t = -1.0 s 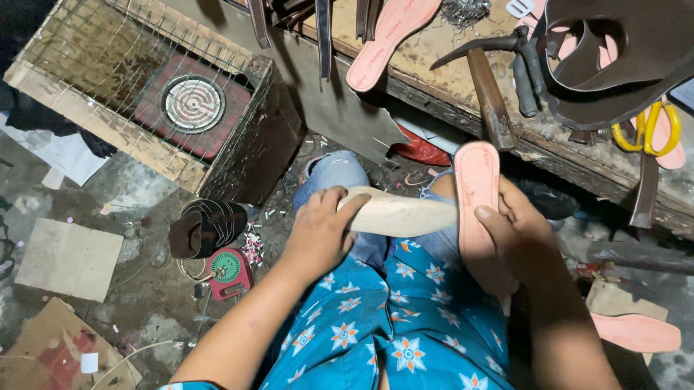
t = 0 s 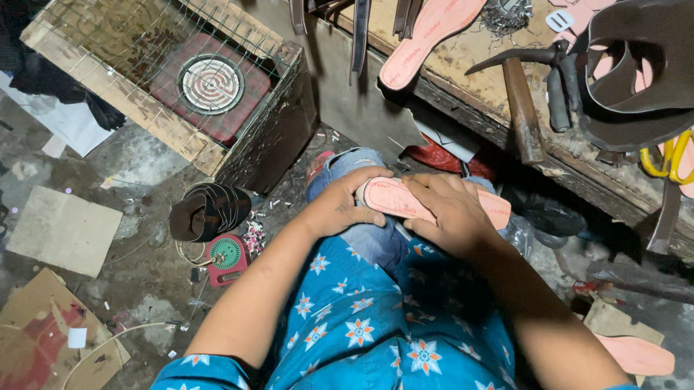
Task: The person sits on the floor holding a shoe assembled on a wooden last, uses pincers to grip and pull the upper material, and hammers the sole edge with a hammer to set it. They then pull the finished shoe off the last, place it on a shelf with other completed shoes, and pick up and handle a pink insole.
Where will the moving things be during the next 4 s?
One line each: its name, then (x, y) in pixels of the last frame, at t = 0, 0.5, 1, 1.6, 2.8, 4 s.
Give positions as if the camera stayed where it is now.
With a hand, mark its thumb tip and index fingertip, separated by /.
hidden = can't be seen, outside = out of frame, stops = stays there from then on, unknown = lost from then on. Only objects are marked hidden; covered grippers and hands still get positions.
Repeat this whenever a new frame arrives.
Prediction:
pink insole: (428, 203) (433, 202) (412, 196) (384, 205) (419, 207) (424, 204)
pale wooden shoe last: hidden hidden (412, 176) (385, 181) (422, 191) hidden
left hand: (383, 226)/(389, 176) (382, 222)/(379, 170) (342, 197)/(345, 174) (322, 211)/(325, 182) (376, 192)/(376, 176) (379, 223)/(382, 183)
right hand: (411, 228)/(407, 182) (408, 229)/(405, 182) (482, 201)/(500, 170) (454, 214)/(462, 203) (485, 224)/(495, 207) (404, 236)/(406, 190)

